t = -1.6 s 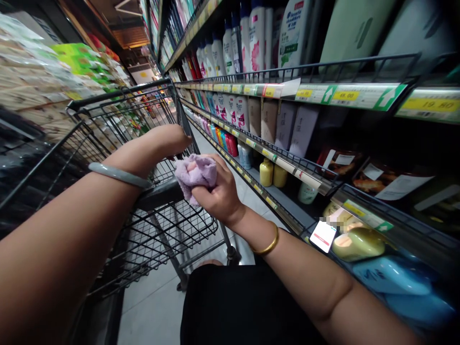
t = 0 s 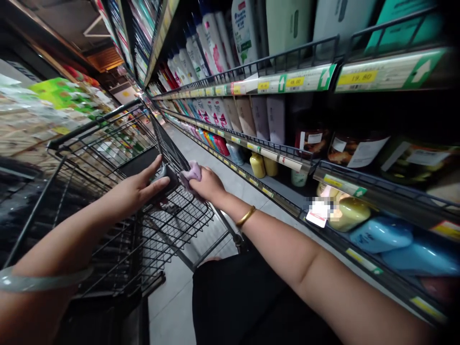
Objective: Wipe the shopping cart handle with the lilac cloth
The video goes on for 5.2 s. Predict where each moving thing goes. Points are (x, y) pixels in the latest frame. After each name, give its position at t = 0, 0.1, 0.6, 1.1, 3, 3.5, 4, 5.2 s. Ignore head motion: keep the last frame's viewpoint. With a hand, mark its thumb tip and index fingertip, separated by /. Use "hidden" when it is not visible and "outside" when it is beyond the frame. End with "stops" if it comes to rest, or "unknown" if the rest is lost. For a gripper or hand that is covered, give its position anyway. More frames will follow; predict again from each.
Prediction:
lilac cloth: (191, 174) (189, 169) (208, 158) (210, 161) (193, 174) (200, 171) (198, 174) (164, 204)
black wire shopping cart: hidden (123, 198) (135, 192) (134, 186) (131, 189) (131, 189) (130, 190) (131, 184)
right hand: (188, 179)/(188, 167) (188, 176)/(187, 162) (203, 163)/(205, 153) (208, 164)/(211, 156) (195, 179)/(193, 171) (204, 173)/(201, 165) (200, 173)/(197, 168) (169, 203)/(162, 199)

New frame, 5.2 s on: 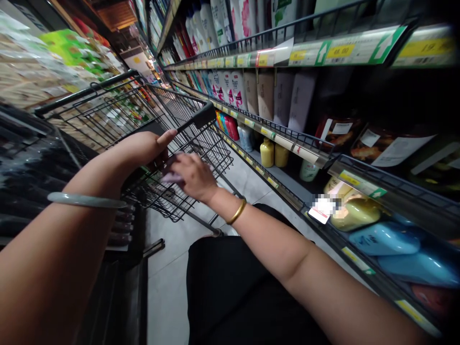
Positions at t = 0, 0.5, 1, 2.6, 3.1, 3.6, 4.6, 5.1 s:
lilac cloth: (171, 175) (178, 169) (183, 173) (228, 149) (237, 150) (236, 144) (232, 129) (244, 141)
black wire shopping cart: (140, 149) (139, 148) hidden (150, 142) hidden hidden (161, 137) (155, 141)
right hand: (176, 174)/(169, 169) (183, 171)/(179, 166) (190, 168)/(187, 165) (228, 151)/(230, 147) (234, 151)/(235, 148) (233, 144)/(236, 140) (229, 131)/(230, 130) (240, 142)/(242, 141)

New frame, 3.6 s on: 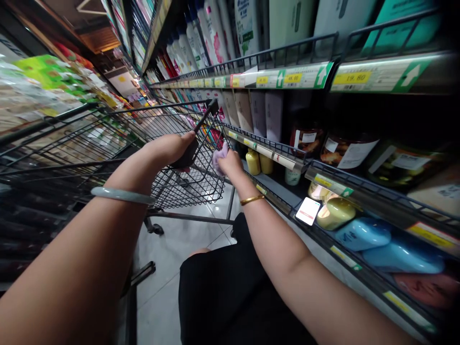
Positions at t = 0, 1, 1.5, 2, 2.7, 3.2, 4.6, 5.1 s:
lilac cloth: (219, 157) (213, 144) (227, 154) (229, 142) (235, 142) hidden (246, 130) (203, 142)
black wire shopping cart: hidden (141, 160) (134, 164) (138, 163) (140, 163) (140, 164) (122, 191) (127, 197)
right hand: (216, 158)/(218, 154) (210, 147)/(211, 145) (223, 156)/(225, 154) (223, 143)/(224, 143) (233, 141)/(237, 136) unknown

